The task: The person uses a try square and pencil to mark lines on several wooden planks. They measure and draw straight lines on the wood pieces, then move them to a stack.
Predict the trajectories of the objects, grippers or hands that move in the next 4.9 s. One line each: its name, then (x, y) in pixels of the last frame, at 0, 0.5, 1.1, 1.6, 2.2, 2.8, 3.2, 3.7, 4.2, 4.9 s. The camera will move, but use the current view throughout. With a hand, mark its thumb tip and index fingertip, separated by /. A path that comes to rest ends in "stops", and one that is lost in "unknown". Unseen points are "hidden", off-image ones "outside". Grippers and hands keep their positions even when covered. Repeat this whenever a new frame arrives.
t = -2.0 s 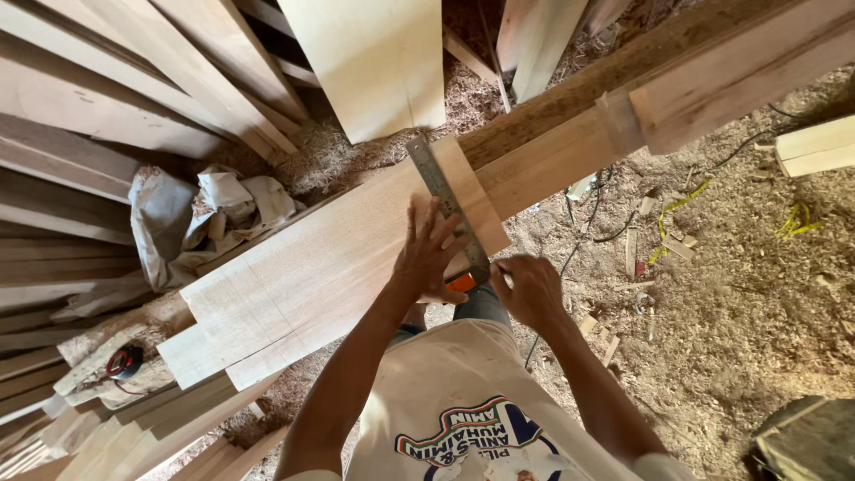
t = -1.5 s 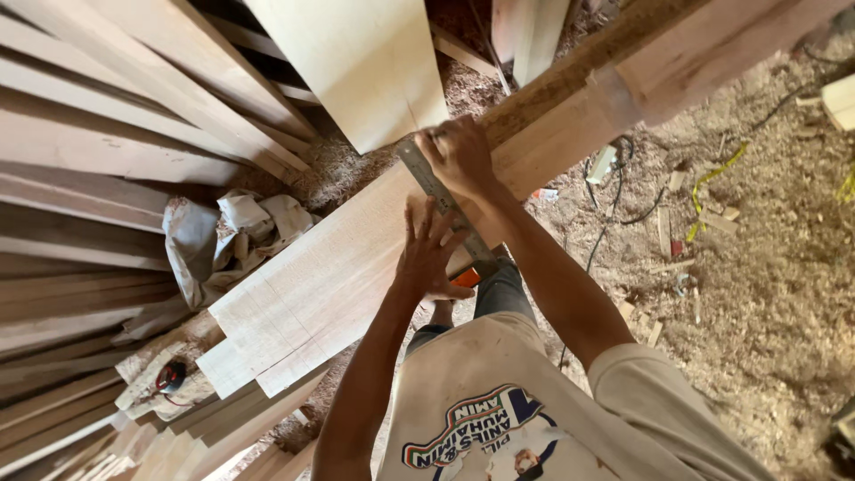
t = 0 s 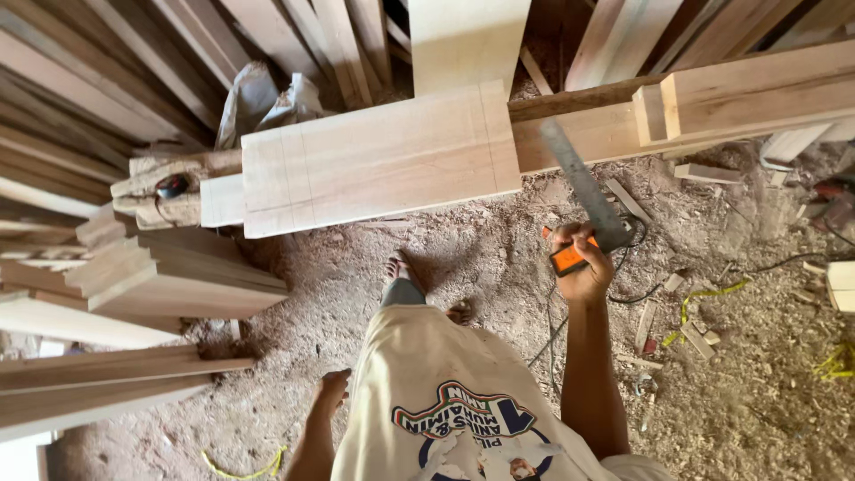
steel try square with orange handle: (590, 198) (564, 194) (532, 154) (516, 112) (495, 66) (441, 76) (485, 65) (502, 137) (495, 184) (498, 154)
black pencil: hidden hidden hidden hidden hidden hidden hidden hidden (470, 193) (555, 177)
wide pale plank with pencil lines: (381, 160) (381, 160) (389, 213) (364, 221) (343, 158) (364, 147) (367, 156) (371, 203) (392, 199) (392, 199)
left hand: (355, 362)/(355, 369) (274, 278)/(268, 289) (310, 313)/(294, 327) (249, 356)/(267, 363) (217, 180)/(212, 197) (283, 189)/(249, 197) (277, 197)/(248, 208) (259, 229)/(247, 244) (441, 186)/(442, 175) (489, 137)/(477, 115)
right hand: (578, 242)/(581, 239) (522, 239)/(535, 220) (510, 187)/(523, 182) (513, 142)/(517, 146) (491, 97)/(490, 97) (434, 110)/(449, 92) (470, 85)/(480, 83) (487, 151)/(505, 141) (453, 192)/(462, 174) (540, 174)/(534, 178)

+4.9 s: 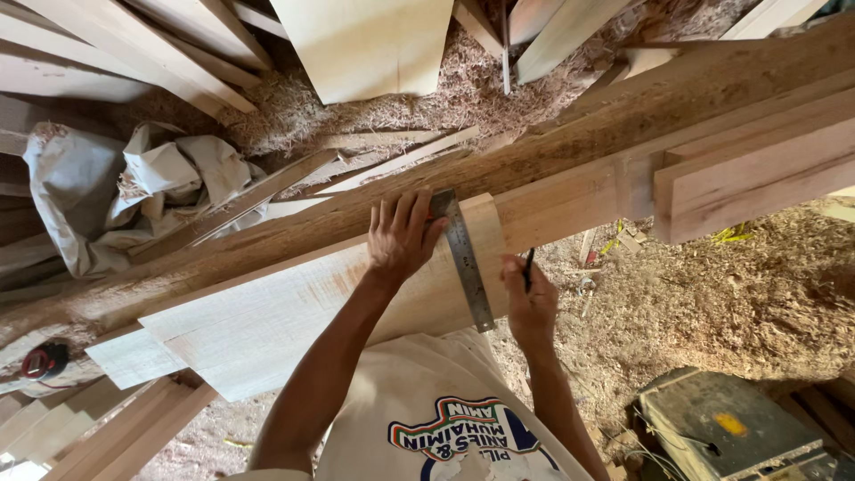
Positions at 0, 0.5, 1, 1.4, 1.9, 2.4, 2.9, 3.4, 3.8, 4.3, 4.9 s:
steel try square with orange handle: (461, 247) (465, 248) (464, 249) (466, 250) (463, 242) (461, 245) (464, 244) (462, 256) (292, 317) (277, 322) (268, 326)
black pencil: (528, 267) (533, 266) (536, 267) (505, 245) (513, 335) (487, 231) (525, 358) (561, 328) (491, 321) (326, 284) (311, 258)
left hand: (445, 219)/(427, 190) (445, 220)/(428, 193) (447, 223)/(431, 196) (457, 239)/(428, 193) (472, 270)/(424, 193) (467, 272)/(423, 193) (469, 269)/(423, 190) (433, 229)/(417, 198) (391, 313)/(371, 306) (339, 320)/(302, 295) (305, 301)/(289, 289)
right hand: (511, 267)/(502, 261) (536, 256)/(515, 253) (535, 260)/(513, 256) (499, 240)/(497, 227) (506, 327)/(505, 315) (474, 217)/(476, 223) (515, 349)/(514, 343) (552, 319)/(550, 311) (478, 312)/(476, 302) (332, 288)/(322, 274) (301, 272)/(298, 253)

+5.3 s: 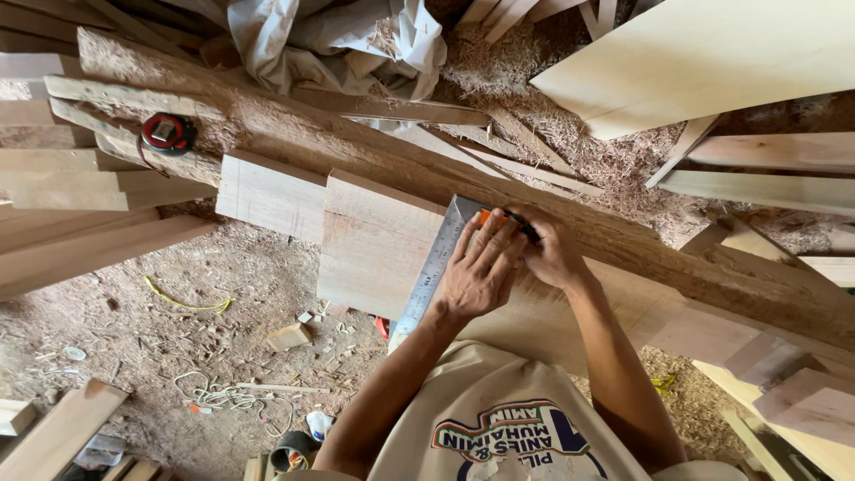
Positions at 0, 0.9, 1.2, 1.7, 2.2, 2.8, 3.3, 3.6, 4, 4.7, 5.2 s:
steel try square with orange handle: (440, 254) (436, 256) (435, 254) (436, 252) (425, 255) (427, 235) (426, 246) (427, 245) (434, 226) (432, 221) (427, 231)
black pencil: (522, 226) (524, 233) (522, 230) (524, 224) (554, 186) (383, 307) (417, 224) (405, 255) (387, 301) (380, 316) (450, 182)
left hand: (514, 260)/(522, 232) (511, 251)/(513, 219) (513, 250)/(512, 218) (514, 250)/(513, 215) (507, 240)/(504, 205) (503, 216)/(492, 186) (508, 210)/(498, 181) (508, 210)/(499, 179) (507, 209)/(501, 178) (505, 211)/(498, 181) (509, 216)/(496, 181)
right hand: (520, 237)/(502, 215) (525, 244)/(510, 209) (521, 242)/(506, 210) (524, 239)/(513, 202) (550, 181)/(526, 193) (375, 323)/(377, 315) (404, 236)/(415, 235) (413, 235)/(417, 231) (377, 314)/(389, 307) (368, 328)/(372, 319) (431, 183)/(428, 174)

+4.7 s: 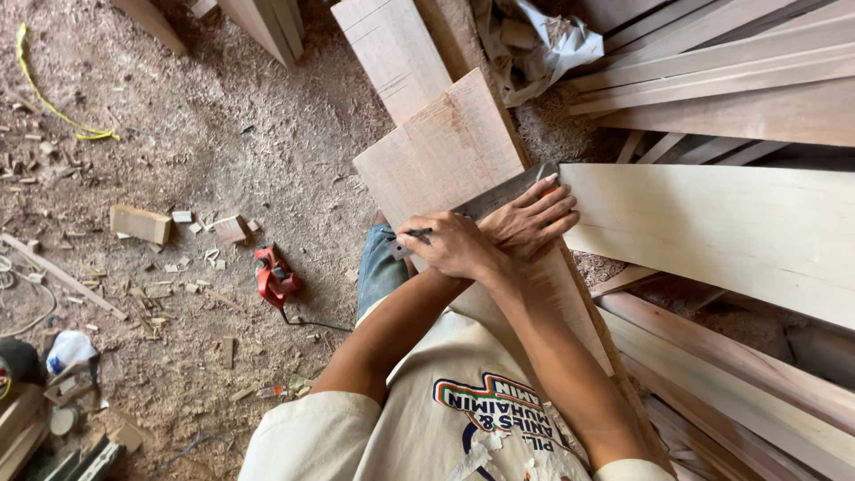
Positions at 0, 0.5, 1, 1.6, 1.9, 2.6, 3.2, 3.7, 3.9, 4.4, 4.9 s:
steel try square with orange handle: (490, 199) (484, 203) (478, 207) (486, 203) (487, 195) (560, 363) (470, 382) (478, 388) (506, 394) (491, 368) (472, 391)
black pencil: (417, 234) (587, 183) (532, 277) (529, 279) (529, 279) (484, 352) (454, 400) (454, 408) hidden hidden hidden
wide pale plank with pencil lines: (500, 254) (500, 254) (500, 254) (500, 254) (500, 254) (500, 254) (535, 208) (486, 249) (433, 255) (320, 263) (206, 353)
left hand: (555, 237)/(572, 213) (560, 242)/(572, 212) (536, 253)/(552, 227) (534, 251)/(550, 233) (556, 235)/(549, 228) (581, 390)/(586, 380) (564, 229)/(591, 191) (485, 285)/(493, 225) (435, 292)/(437, 229) (380, 278)/(389, 240) (292, 359)/(307, 336)
right hand: (401, 234)/(401, 230) (575, 171)/(574, 164) (528, 271)/(537, 259) (522, 270)/(537, 261) (519, 271)/(543, 261) (536, 346)/(528, 346) (454, 380)/(434, 384) (458, 384)/(438, 389) (481, 387)/(462, 391) (468, 360)/(452, 372) (452, 377)/(436, 385)

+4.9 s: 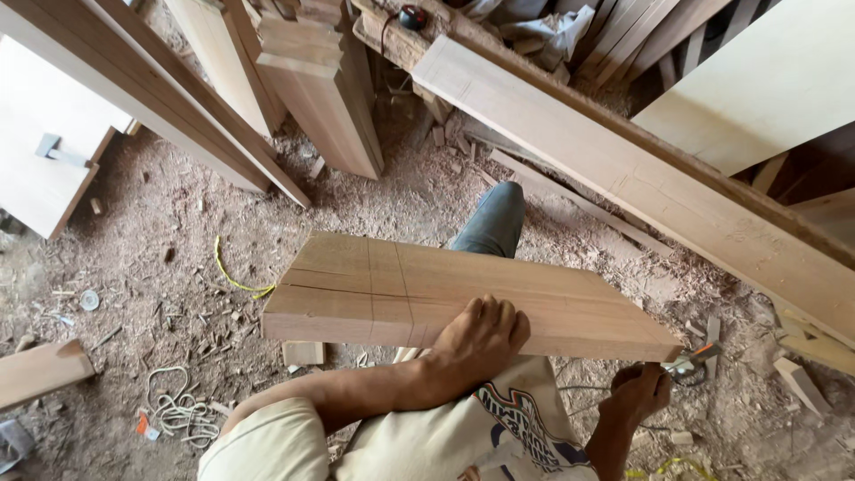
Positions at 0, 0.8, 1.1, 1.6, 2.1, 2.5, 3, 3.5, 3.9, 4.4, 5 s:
steel try square with orange handle: (688, 361) (701, 366) (660, 363) (572, 315) (496, 308) (462, 315) (462, 306) (458, 310) (481, 368) (499, 459) (585, 465)
black pencil: hidden hidden hidden hidden (507, 344) (480, 348) (480, 342) (471, 349) (478, 412) outside outside
wide pale plank with pencil lines: (461, 299) (469, 320) (424, 289) (312, 218) (241, 161) (285, 111) (266, 114) stops
left hand: (508, 338)/(512, 309) (464, 357)/(463, 315) (348, 308)/(337, 282) (281, 241)/(264, 211) (276, 164)/(276, 147) (313, 123)/(321, 109) (384, 192)/(385, 180) (383, 185)/(389, 170) (489, 297)/(500, 288) (618, 372)/(618, 368) (784, 386)/(791, 384)
right hand: (657, 358)/(647, 372) (667, 374)/(654, 389) (638, 366)/(626, 389) (550, 327)/(542, 351) (479, 322)/(483, 345) (448, 331)/(453, 352) (449, 322)/(455, 344) (444, 332)/(449, 341) (459, 383)/(461, 394) (471, 467)/(465, 477) (562, 475)/outside

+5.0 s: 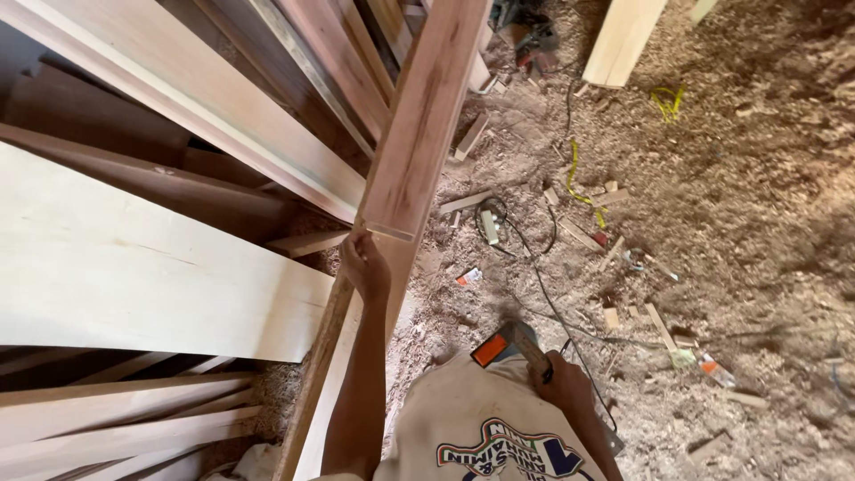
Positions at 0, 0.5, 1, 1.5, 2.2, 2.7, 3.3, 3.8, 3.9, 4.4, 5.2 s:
steel try square with orange handle: (518, 337) (525, 275) (523, 239) (440, 272) (395, 323) (351, 355) (322, 368) (314, 374) (299, 385) (217, 440) (175, 468)
black pencil: (564, 347) (567, 284) hidden hidden (423, 305) (377, 340) (345, 355) (294, 383) (280, 391) (228, 421) (194, 457)
narrow reddish plank with a dark knot: (425, 114) (438, 97) (379, 218) (251, 411) outside outside outside outside outside outside outside
left hand: (369, 237)/(367, 229) (435, 177)/(400, 130) (383, 313)/(342, 268) outside/(276, 461) outside outside outside outside outside outside outside
right hand: (531, 366)/(548, 365) (533, 302)/(550, 305) (529, 270)/(548, 275) (467, 295)/(483, 281) (422, 342)/(445, 320) (379, 373)/(398, 355) (351, 386)/(367, 368) (341, 391)/(358, 372) (325, 402)/(341, 381) (239, 449)/(255, 423) outside/(209, 456)

